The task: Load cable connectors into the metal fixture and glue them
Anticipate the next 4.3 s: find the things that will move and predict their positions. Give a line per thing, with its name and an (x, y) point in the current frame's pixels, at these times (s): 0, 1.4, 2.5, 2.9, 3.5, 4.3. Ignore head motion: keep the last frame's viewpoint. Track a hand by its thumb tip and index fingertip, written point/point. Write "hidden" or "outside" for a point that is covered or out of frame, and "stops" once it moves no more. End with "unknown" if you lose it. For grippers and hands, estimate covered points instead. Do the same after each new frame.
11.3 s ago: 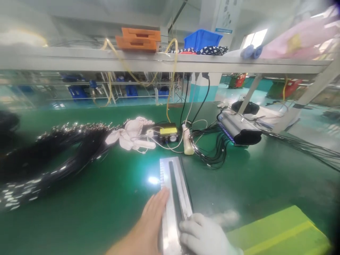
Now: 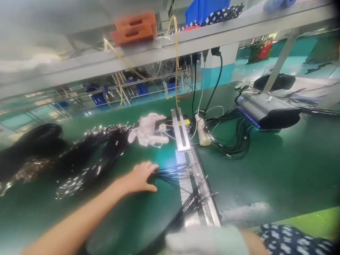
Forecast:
bunch of black cables with connectors: (125, 190) (126, 183) (139, 177) (134, 179) (134, 179) (130, 182)
left hand: (157, 189)/(161, 170) (170, 181)/(171, 184) (176, 172)/(180, 172) (169, 178)/(179, 174) (170, 176)/(178, 175) (168, 184)/(177, 176)
right hand: (168, 227)/outside (195, 160)/(193, 155) (194, 161)/(192, 158) (194, 162)/(191, 159) (196, 165)/(193, 162) (197, 175)/(189, 172)

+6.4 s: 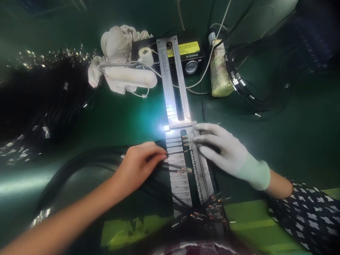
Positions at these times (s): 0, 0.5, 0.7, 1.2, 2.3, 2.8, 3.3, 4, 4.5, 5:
bunch of black cables with connectors: (89, 158) (93, 157) (93, 157) (93, 156) (94, 157) (95, 158) (105, 154) (89, 163) (94, 163) (99, 157)
left hand: (164, 155)/(167, 158) (161, 151)/(172, 150) (159, 154)/(170, 152) (158, 160)/(172, 151) (167, 157)/(173, 153) (158, 166)/(170, 156) (177, 156)/(184, 150) (160, 163)/(167, 163) (167, 166)/(176, 163) (157, 166)/(172, 160)
right hand: (201, 147)/(194, 142) (203, 146)/(194, 142) (202, 146)/(194, 142) (203, 146)/(194, 142) (201, 146)/(195, 141) (202, 146)/(195, 142) (202, 146)/(195, 143) (207, 152)/(200, 143) (207, 152)/(200, 145) (211, 150)/(200, 146)

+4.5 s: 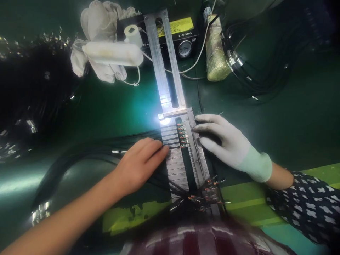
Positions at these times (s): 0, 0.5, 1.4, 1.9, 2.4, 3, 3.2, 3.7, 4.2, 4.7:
bunch of black cables with connectors: (81, 153) (88, 148) (57, 165) (60, 164) (69, 160) (78, 156) (80, 154) (85, 151) (88, 150) (81, 155)
left hand: (161, 154)/(170, 151) (152, 156)/(167, 148) (137, 177)/(140, 178) (161, 169)/(166, 159) (158, 151)/(163, 151) (159, 156)/(165, 152) (159, 153)/(167, 149) (157, 153)/(167, 151) (159, 153)/(169, 152) (155, 162)/(167, 150)
right hand: (203, 139)/(195, 132) (206, 136)/(195, 132) (191, 128)/(187, 119) (202, 130)/(197, 124) stops

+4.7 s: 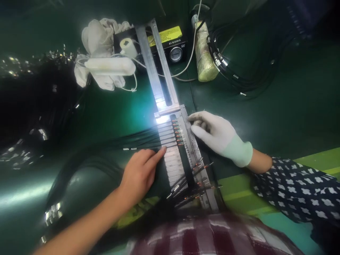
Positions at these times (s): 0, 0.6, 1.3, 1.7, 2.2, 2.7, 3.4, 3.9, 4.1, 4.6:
bunch of black cables with connectors: (87, 155) (69, 168) (83, 156) (87, 153) (89, 151) (93, 150) (60, 181) (66, 171) (73, 163) (84, 156)
left hand: (154, 160)/(165, 148) (137, 172)/(143, 170) (155, 162)/(167, 151) (151, 160)/(167, 149) (157, 155)/(166, 150) (154, 159)/(164, 152) (158, 203)/(163, 191) (155, 165)/(162, 159) (157, 168)/(165, 164) (156, 165)/(167, 156)
right hand: (194, 127)/(189, 123) (199, 141)/(193, 137) (197, 141)/(191, 135) (197, 140)/(192, 132) (197, 139)/(192, 133) (197, 139)/(191, 134) (202, 172)/(189, 168) (210, 164)/(200, 166) (206, 136)/(199, 141) (203, 137)/(197, 143)

